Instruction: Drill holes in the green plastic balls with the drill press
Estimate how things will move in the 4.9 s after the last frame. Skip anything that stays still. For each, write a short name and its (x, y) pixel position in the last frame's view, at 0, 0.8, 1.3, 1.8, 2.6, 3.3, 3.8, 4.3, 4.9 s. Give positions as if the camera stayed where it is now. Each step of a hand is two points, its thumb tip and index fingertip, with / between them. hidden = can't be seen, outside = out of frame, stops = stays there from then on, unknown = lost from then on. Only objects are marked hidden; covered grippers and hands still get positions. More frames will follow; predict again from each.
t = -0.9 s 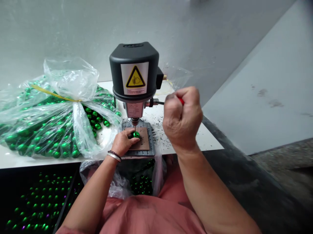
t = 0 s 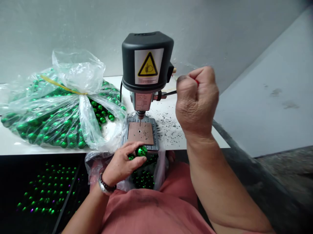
drill press feed lever with red knob: (180, 90) (178, 93) (181, 90) (185, 88) (185, 90) (175, 107) (179, 99) (180, 87) (183, 86)
shiny green plastic ball: (131, 157) (126, 159) (133, 138) (134, 127) (140, 129) (141, 130) (141, 129) (138, 149) hidden
left hand: (144, 158)/(144, 145) (126, 147)/(131, 150) (134, 138)/(133, 133) (138, 129)/(133, 125) (143, 132)/(143, 124) (143, 132)/(142, 124) (142, 133)/(142, 125) (136, 147)/(135, 134) (116, 120)/(112, 118)
right hand: (184, 77)/(184, 86) (184, 81)/(186, 88) (186, 78)/(184, 88) (185, 78)/(186, 88) (184, 81)/(185, 90) (174, 111)/(175, 111) (179, 97)/(178, 102) (183, 72)/(182, 81) (184, 74)/(181, 82)

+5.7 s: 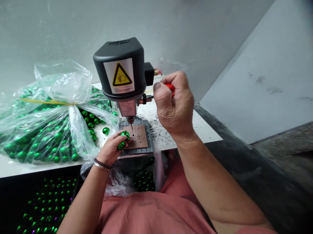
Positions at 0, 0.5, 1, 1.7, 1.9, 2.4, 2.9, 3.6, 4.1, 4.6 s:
drill press feed lever with red knob: (160, 94) (162, 92) (161, 92) (160, 98) (160, 99) (161, 99) (160, 98) (162, 100) (162, 100) (161, 103)
shiny green plastic ball: (125, 136) (130, 133) (133, 134) (134, 133) (134, 133) (131, 133) (132, 134) (129, 133) (134, 133) (134, 133)
left hand: (126, 136)/(126, 131) (133, 136)/(131, 130) (135, 138)/(133, 129) (136, 138)/(134, 129) (137, 136)/(135, 129) (132, 134)/(133, 130) (134, 136)/(131, 130) (130, 134)/(129, 129) (135, 135)/(135, 131) (136, 135)/(136, 133)
right hand: (158, 83)/(160, 91) (158, 79)/(160, 89) (158, 81)/(160, 89) (157, 93)/(160, 98) (158, 93)/(159, 98) (159, 92)/(161, 98) (157, 93)/(160, 98) (158, 93)/(163, 99) (158, 93)/(162, 98) (157, 102)/(161, 105)

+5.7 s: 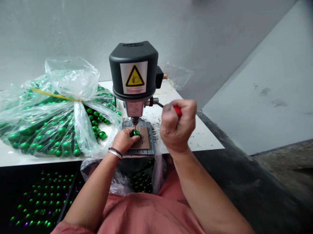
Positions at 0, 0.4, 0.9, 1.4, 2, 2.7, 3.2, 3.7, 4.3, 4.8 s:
drill press feed lever with red knob: (167, 108) (169, 97) (169, 98) (171, 99) (171, 99) (166, 79) (169, 106) (165, 113) (161, 118) (168, 95)
shiny green plastic ball: (136, 134) (137, 151) hidden hidden hidden hidden hidden hidden hidden hidden
shiny green plastic ball: hidden hidden (126, 140) (131, 136) (133, 134) (136, 132) (137, 134) (136, 134) (136, 133) (134, 141)
left hand: (138, 136)/(138, 132) (139, 156)/(138, 144) (130, 141)/(129, 133) (132, 139)/(131, 130) (135, 137)/(136, 130) (139, 136)/(138, 128) (139, 137)/(139, 129) (139, 137)/(140, 130) (138, 138)/(139, 132) (136, 147)/(136, 135)
right hand: (167, 107)/(167, 109) (168, 85)/(171, 94) (167, 88)/(171, 94) (169, 89)/(170, 95) (168, 91)/(171, 96) (159, 55)/(174, 67) (168, 105)/(171, 109) (163, 118)/(165, 117) (160, 126)/(162, 124) (170, 81)/(170, 89)

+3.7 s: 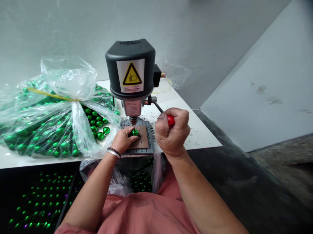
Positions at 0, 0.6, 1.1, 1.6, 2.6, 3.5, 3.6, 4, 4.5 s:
drill press feed lever with red knob: (163, 112) (159, 117) (166, 94) (166, 94) (168, 96) (170, 98) (169, 98) (169, 99) (165, 110)
shiny green plastic ball: (135, 133) (134, 133) (133, 141) hidden hidden hidden hidden hidden hidden
shiny green plastic ball: (106, 131) (106, 131) (106, 131) (107, 129) (128, 133) (132, 133) (133, 133) stops
left hand: (138, 137)/(139, 130) (137, 137)/(138, 132) (134, 146)/(135, 135) (108, 131)/(107, 125) (131, 133)/(129, 129) (135, 136)/(133, 129) (136, 136)/(133, 129) (137, 138)/(135, 129) (137, 138)/(136, 129)
right hand: (161, 117)/(163, 116) (158, 126)/(160, 124) (167, 79)/(167, 88) (165, 85)/(166, 90) (166, 88)/(167, 93) (168, 90)/(167, 94) (168, 90)/(166, 94) (167, 95)/(166, 97) (161, 114)/(164, 114)

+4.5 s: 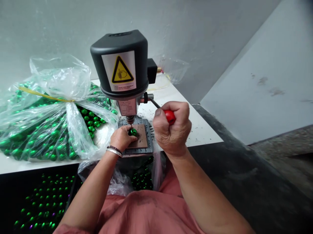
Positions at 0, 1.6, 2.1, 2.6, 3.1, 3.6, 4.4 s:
drill press feed lever with red knob: (161, 109) (161, 98) (162, 98) (163, 97) (164, 97) (163, 100) (159, 113)
shiny green plastic ball: hidden (119, 141) (127, 142) (127, 133) (132, 133) stops
left hand: (135, 138)/(134, 129) (114, 127)/(123, 135) (124, 133)/(129, 136) (129, 135)/(127, 128) (134, 136)/(132, 129) (135, 136)/(133, 128) (135, 137)/(135, 128)
right hand: (157, 113)/(161, 113) (160, 91)/(162, 95) (159, 93)/(163, 95) (160, 92)/(162, 95) (160, 93)/(164, 96) (159, 98)/(163, 100) (157, 120)/(159, 118)

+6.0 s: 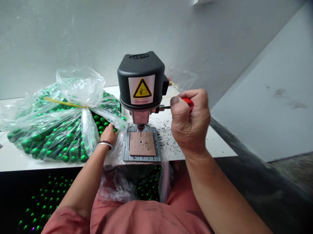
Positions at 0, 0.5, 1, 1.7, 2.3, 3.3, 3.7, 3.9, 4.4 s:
drill press feed lever with red knob: (175, 106) (176, 107) (178, 108) (178, 109) (179, 110) (168, 125) (176, 107) stops
shiny green plastic ball: hidden (124, 134) (136, 140) (137, 138) (142, 139) (141, 140) (139, 144) (143, 164) hidden
shiny green plastic ball: hidden (119, 143) hidden hidden hidden hidden hidden hidden (131, 147)
left hand: (117, 131)/(116, 126) (122, 133)/(123, 127) (139, 144)/(137, 134) (139, 142)/(136, 133) (143, 143)/(143, 135) (142, 144)/(143, 135) (141, 149)/(141, 143) (144, 167)/(143, 156) (133, 143)/(133, 141)
right hand: (174, 98)/(177, 101) (175, 100)/(177, 103) (176, 103)/(177, 104) (175, 104)/(178, 106) (175, 107)/(178, 109) (166, 134)/(170, 132) (178, 98)/(178, 104) (178, 97)/(179, 105) (177, 101)/(178, 106)

